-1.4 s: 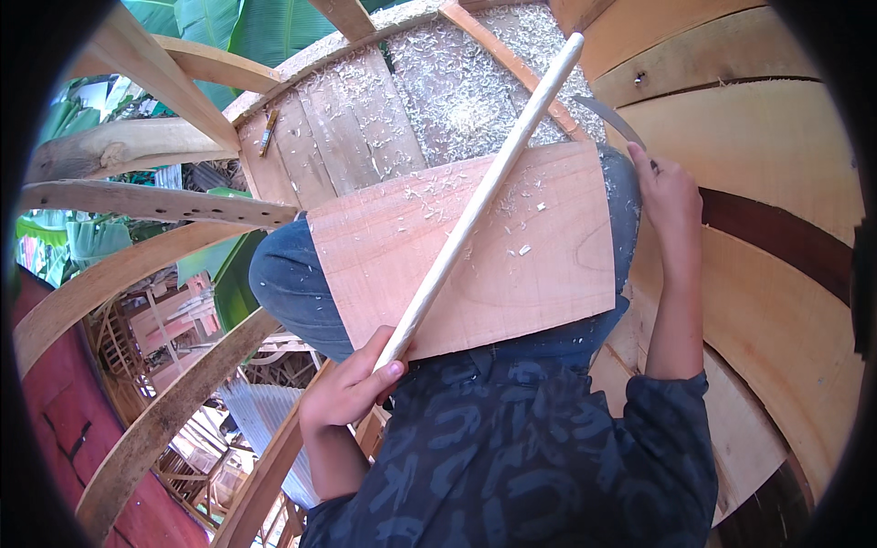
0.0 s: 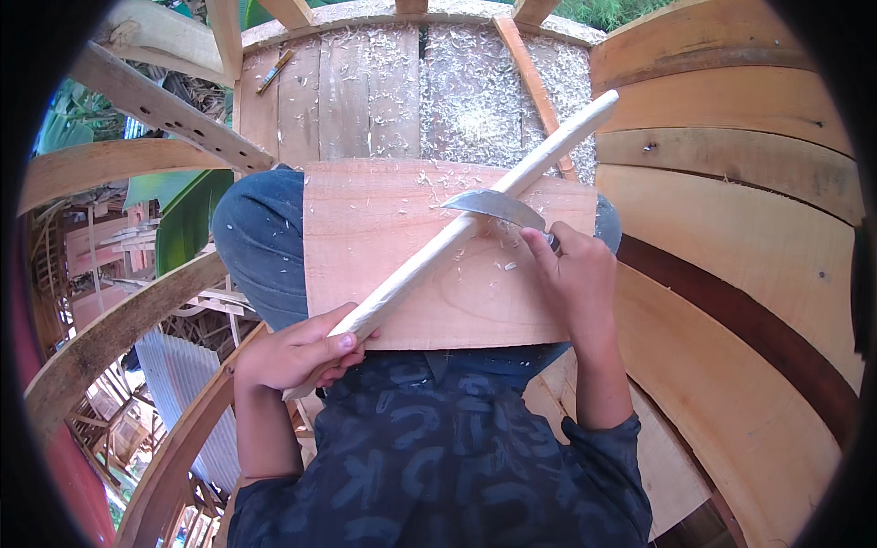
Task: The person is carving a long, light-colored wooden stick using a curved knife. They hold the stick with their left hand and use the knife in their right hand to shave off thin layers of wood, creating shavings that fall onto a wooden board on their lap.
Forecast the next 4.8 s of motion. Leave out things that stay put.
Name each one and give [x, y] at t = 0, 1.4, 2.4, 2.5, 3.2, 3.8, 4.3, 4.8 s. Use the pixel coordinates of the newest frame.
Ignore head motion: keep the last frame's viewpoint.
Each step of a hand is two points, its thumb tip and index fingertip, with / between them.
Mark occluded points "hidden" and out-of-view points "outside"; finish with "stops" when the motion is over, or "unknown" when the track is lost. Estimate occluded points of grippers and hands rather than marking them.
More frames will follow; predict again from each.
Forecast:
long pale wooden stick: [454, 233] [486, 233] [486, 233] [486, 233] [486, 233] [480, 238] [476, 245] [461, 251]
curved knife: [515, 212] [560, 192] [578, 204] [577, 200] [580, 201] [540, 227] [536, 250] [503, 252]
left hand: [358, 334]/[376, 337] [414, 122]/[430, 86] [455, 138]/[457, 138] [453, 129]/[456, 127] [492, 6]/outside [390, 313]/[362, 249] [371, 335]/[323, 300] [354, 341]/[324, 335]
right hand: [522, 230]/[559, 253] [543, 232]/[564, 222] [552, 229]/[563, 230] [552, 230]/[562, 232] [553, 233]/[560, 237] [550, 256]/[562, 274] [562, 265]/[580, 290] [525, 271]/[548, 292]

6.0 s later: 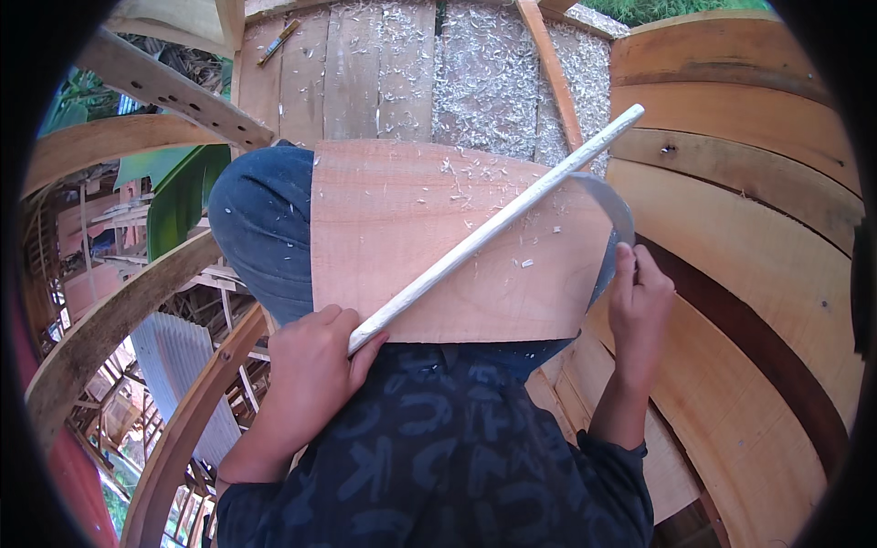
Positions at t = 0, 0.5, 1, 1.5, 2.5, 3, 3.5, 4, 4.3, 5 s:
long pale wooden stick: [482, 236] [485, 234] [484, 236] [481, 235] [470, 243] [457, 229] [467, 223] [477, 229] [474, 224] [464, 214]
curved knife: [617, 212] [553, 218] [517, 242] [631, 199] [574, 212] [539, 214] [589, 181] [612, 187] [506, 240] [560, 207]
left hand: [381, 337]/[350, 340] [379, 337]/[355, 334] [380, 335]/[358, 332] [379, 335]/[357, 332] [340, 357]/[316, 350] [346, 364]/[333, 357] [349, 368]/[328, 368] [344, 370]/[337, 361] [343, 370]/[337, 362] [331, 376]/[330, 353]
right hand: [610, 247]/[618, 271] [560, 252]/[577, 273] [540, 266]/[564, 284] [614, 234]/[626, 260] [564, 244]/[572, 260] [548, 242]/[568, 264] [572, 214]/[590, 242] [592, 216]/[605, 240] [525, 250]/[560, 269] [562, 236]/[583, 263]

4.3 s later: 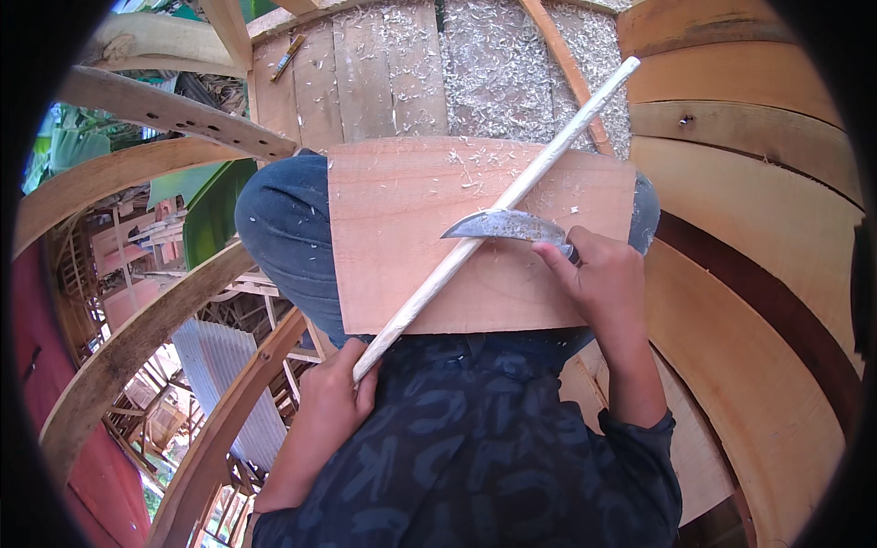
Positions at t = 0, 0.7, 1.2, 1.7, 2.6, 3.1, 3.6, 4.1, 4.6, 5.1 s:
long pale wooden stick: [496, 215] [491, 206] [478, 187] [470, 181] [470, 183] [484, 202] [508, 214] [520, 221] stops
curved knife: [525, 227] [575, 190] [574, 183] [531, 210] [570, 160] [642, 152] [511, 277] [624, 197] [540, 264] [533, 262]
left hand: [374, 365]/[367, 357] [364, 372]/[361, 349] [360, 363]/[358, 343] [363, 363]/[362, 343] [368, 366]/[364, 345] [383, 367]/[370, 347] [407, 380]/[381, 347] [413, 378]/[387, 356] [407, 384]/[389, 354] [399, 388]/[390, 354]
right hand: [543, 236]/[583, 253] [579, 219]/[607, 246] [579, 207]/[602, 228] [540, 232]/[570, 242] [575, 195]/[600, 210] [627, 176]/[642, 207] [519, 296]/[561, 303] [619, 228]/[640, 254] [546, 272]/[593, 276] [543, 274]/[584, 281]

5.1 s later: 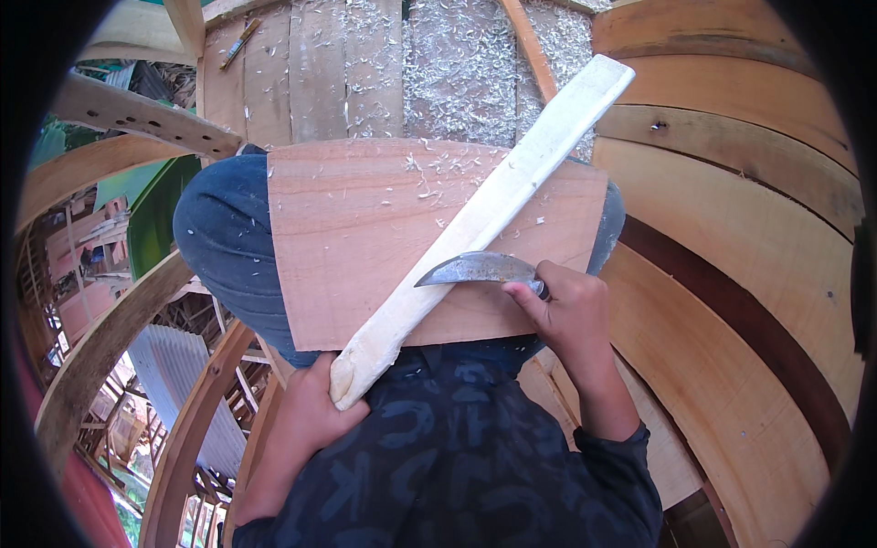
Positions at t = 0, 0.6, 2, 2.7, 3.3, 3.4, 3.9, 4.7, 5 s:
long pale wooden stick: [484, 219] [477, 215] [465, 207] [471, 213] [478, 220] [483, 219] [479, 226] [483, 233] [477, 223]
curved knife: [495, 267] [535, 233] [567, 160] [464, 284] [579, 219] [498, 279] [608, 188] [615, 193] [540, 233]
left hand: [357, 400]/[345, 364] [360, 398]/[353, 359] [360, 395]/[354, 356] [369, 393]/[349, 360] [374, 387]/[348, 360] [377, 387]/[349, 361] [377, 387]/[346, 365] [372, 391]/[341, 367] [381, 394]/[352, 370]
right hand: [506, 281]/[548, 287] [532, 255]/[572, 272] [547, 203]/[580, 227] [485, 297]/[522, 298] [576, 247]/[598, 266] [519, 291]/[557, 296] [586, 224]/[609, 254] [588, 229]/[609, 253] [540, 265]/[565, 270]

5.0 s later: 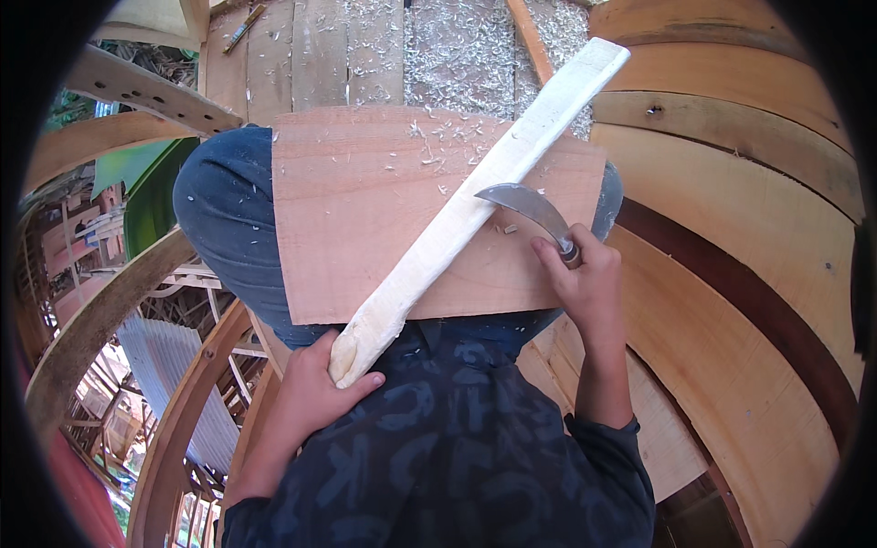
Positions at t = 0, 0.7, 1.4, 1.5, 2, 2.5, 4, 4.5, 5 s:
long pale wooden stick: [477, 201] [463, 183] [462, 181] [463, 179] [458, 173] [408, 111] [465, 137] [470, 139] [478, 140]
curved knife: [540, 211] [474, 203] [514, 145] [506, 146] [557, 72] [575, 71] [533, 69] [524, 86] [586, 55]
left hand: [379, 374]/[350, 350] [403, 326]/[399, 305] [402, 313]/[408, 298] [404, 316]/[409, 301] [380, 318]/[404, 312] [307, 334]/[332, 291] [386, 312]/[416, 282] [386, 328]/[414, 294] [393, 328]/[416, 296]
right hand: [541, 242]/[565, 248] [506, 235]/[518, 233] [555, 173]/[563, 181] [549, 167]/[558, 175] [567, 90]/[591, 109] [570, 101]/[574, 119] [568, 95]/[578, 97] [554, 114]/[566, 122] [601, 94]/[605, 101]

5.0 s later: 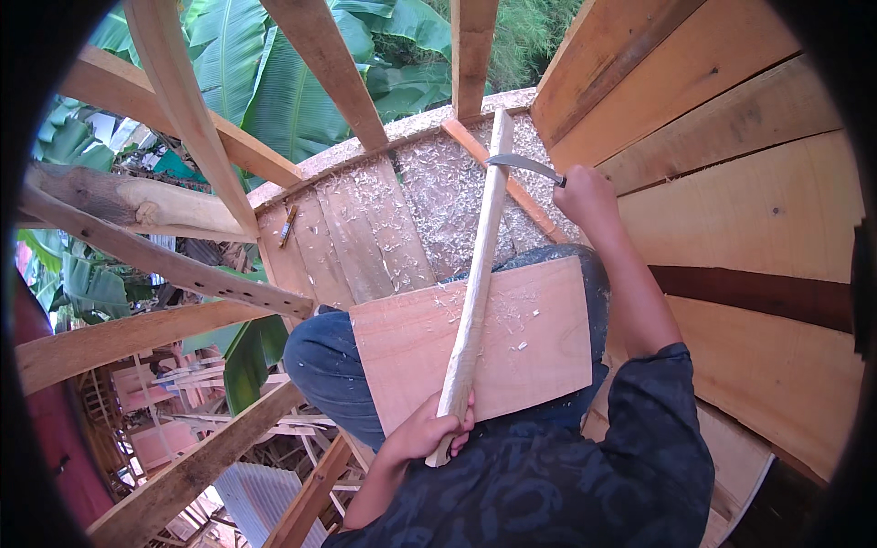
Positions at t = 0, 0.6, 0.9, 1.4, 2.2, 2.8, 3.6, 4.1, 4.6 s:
long pale wooden stick: [480, 284] [477, 285] [478, 287] [476, 300] [480, 340] [475, 334] [470, 332] stops
curved knife: [536, 167] [516, 177] [510, 193] [505, 232] [512, 296] [518, 283] [497, 309] [497, 310] [491, 320]
left hand: [458, 428]/[471, 404] [461, 427]/[471, 406] [466, 425]/[474, 405] [444, 454]/[452, 435] [378, 491]/[394, 476] [368, 485]/[380, 477] stops
right hand: [559, 193]/[567, 195] [540, 200]/[547, 203] [542, 204]/[547, 205] [534, 243]/[545, 245] [540, 322]/[553, 304] [542, 337]/[541, 316] [529, 352]/[527, 326] [530, 352]/[527, 323] [527, 359]/[523, 330]

